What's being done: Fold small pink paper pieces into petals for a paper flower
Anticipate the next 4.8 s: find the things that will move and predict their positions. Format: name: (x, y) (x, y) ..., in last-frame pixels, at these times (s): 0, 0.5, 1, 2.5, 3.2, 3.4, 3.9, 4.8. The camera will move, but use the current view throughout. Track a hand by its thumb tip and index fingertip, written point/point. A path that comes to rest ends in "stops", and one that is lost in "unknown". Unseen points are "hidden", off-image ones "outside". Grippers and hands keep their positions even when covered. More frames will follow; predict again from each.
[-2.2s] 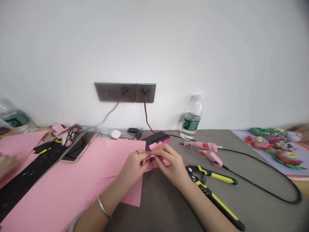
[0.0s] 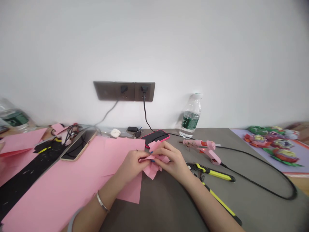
small folded pink paper petal: (150, 160) (149, 156) (149, 154) (153, 148) (154, 150) (154, 152) (151, 146) (152, 152)
left hand: (150, 159)/(149, 167) (146, 154)/(147, 158) (145, 151)/(148, 150) (146, 146)/(146, 147) (151, 156)/(152, 142) (146, 156)/(154, 146) (146, 151)/(148, 150) (151, 158)/(154, 159)
right hand: (153, 156)/(152, 157) (159, 148)/(162, 154) (154, 151)/(155, 156) (161, 145)/(157, 145) (159, 145)/(158, 147) (159, 146)/(156, 148) (160, 148)/(158, 145) (160, 152)/(154, 156)

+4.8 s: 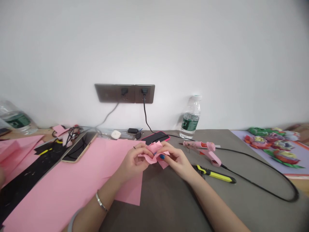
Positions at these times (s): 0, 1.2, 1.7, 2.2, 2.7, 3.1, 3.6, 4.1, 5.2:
small folded pink paper petal: (152, 153) (153, 153) (153, 150) (152, 150) (153, 154) (155, 158) (157, 154) (158, 151) (153, 151)
left hand: (151, 159)/(154, 160) (147, 153)/(151, 155) (149, 154)/(143, 143) (148, 152)/(143, 143) (148, 147)/(149, 148) (148, 149)/(151, 146) (143, 158)/(155, 155) (142, 156)/(152, 155) (148, 157)/(152, 158)
right hand: (161, 154)/(155, 157) (157, 155)/(155, 157) (159, 152)/(164, 155) (157, 153)/(166, 161) (158, 154)/(158, 155) (154, 155)/(157, 158) (161, 149)/(160, 147) (166, 144)/(165, 144) (160, 153)/(158, 157)

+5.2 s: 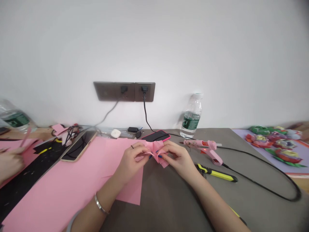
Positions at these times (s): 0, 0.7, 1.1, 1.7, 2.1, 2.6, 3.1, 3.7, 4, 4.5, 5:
small folded pink paper petal: (154, 150) (155, 152) (154, 152) (154, 151) (152, 151) (152, 152) (154, 156) (152, 148) (143, 146) (148, 152) (148, 150)
small creased pink paper square: hidden hidden hidden hidden hidden hidden hidden (164, 159) (159, 152) (159, 153) (157, 156)
left hand: (148, 156)/(153, 157) (153, 154)/(154, 155) (154, 153)/(155, 154) (155, 155)/(155, 151) (154, 155)/(155, 153) (157, 155)/(154, 156) (158, 163)/(154, 159) (148, 149)/(146, 148) (139, 145)/(140, 143) (143, 152)/(145, 147) (144, 150)/(146, 144)
right hand: (160, 152)/(158, 157) (156, 154)/(159, 155) (155, 155)/(157, 157) (155, 152)/(157, 155) (156, 152)/(158, 151) (157, 150)/(159, 153) (155, 152)/(158, 156) (164, 144)/(164, 146) (164, 148)/(161, 143) (159, 157)/(156, 147) (159, 160)/(158, 153)

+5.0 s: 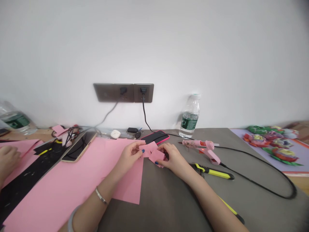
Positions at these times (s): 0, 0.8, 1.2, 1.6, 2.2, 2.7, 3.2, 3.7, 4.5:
small folded pink paper petal: (147, 150) (150, 152) (153, 152) (146, 151) (144, 151) (145, 152) (149, 154) (141, 149) (142, 154)
small creased pink paper square: (156, 156) (159, 161) (159, 161) (156, 159) (155, 161) (153, 166) (155, 165) (153, 167) (163, 150)
left hand: (143, 150)/(146, 144) (152, 154)/(151, 148) (150, 150)/(149, 147) (144, 148)/(142, 144) (144, 148)/(141, 148) (141, 154)/(148, 155) (148, 157)/(150, 157) (141, 152)/(145, 153) (142, 145)/(146, 147)
right hand: (159, 160)/(157, 153) (158, 151)/(157, 154) (163, 147)/(160, 148) (156, 167)/(151, 156) (157, 160)/(154, 157) (154, 161)/(155, 163) (156, 152)/(156, 155) (160, 163)/(156, 165) (165, 149)/(165, 153)

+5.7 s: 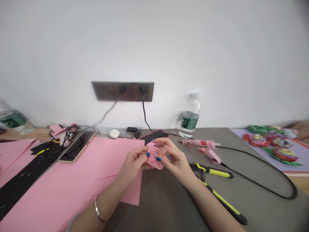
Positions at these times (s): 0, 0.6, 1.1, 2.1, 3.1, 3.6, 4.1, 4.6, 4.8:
small folded pink paper petal: (152, 154) (154, 158) (156, 159) (156, 158) (137, 157) (151, 150) (150, 155) stops
left hand: (153, 153)/(156, 152) (151, 158)/(159, 158) (156, 159)/(162, 155) (154, 158)/(156, 162) (140, 153)/(140, 154) (151, 151)/(147, 148) (150, 149)/(145, 158) stops
right hand: (158, 155)/(159, 160) (156, 152)/(162, 156) (156, 151)/(158, 151) (159, 149)/(158, 158) (162, 149)/(158, 148) (154, 150)/(154, 154) (155, 158)/(152, 151) (152, 160)/(151, 155) (150, 164)/(151, 155)

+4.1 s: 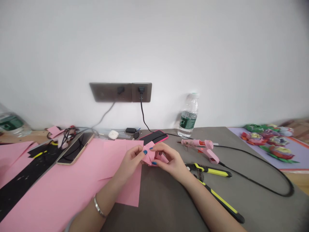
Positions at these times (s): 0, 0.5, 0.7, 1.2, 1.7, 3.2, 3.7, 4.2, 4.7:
small folded pink paper petal: (149, 155) (149, 155) (148, 155) (151, 156) (148, 156) (146, 161) (146, 165) stops
left hand: (149, 150)/(144, 158) (148, 149)/(143, 157) (148, 149)/(143, 157) (151, 153)/(144, 157) (150, 156)/(150, 152) (146, 150)/(147, 152) (146, 152)/(148, 154) (151, 157)/(151, 156) (148, 153)/(149, 154)
right hand: (154, 158)/(151, 152) (151, 161)/(150, 156) (149, 165)/(149, 155) (158, 151)/(155, 154) (157, 151)/(155, 151) (157, 163)/(151, 158) (154, 174)/(151, 165) (153, 170)/(153, 170) (152, 164)/(150, 168)

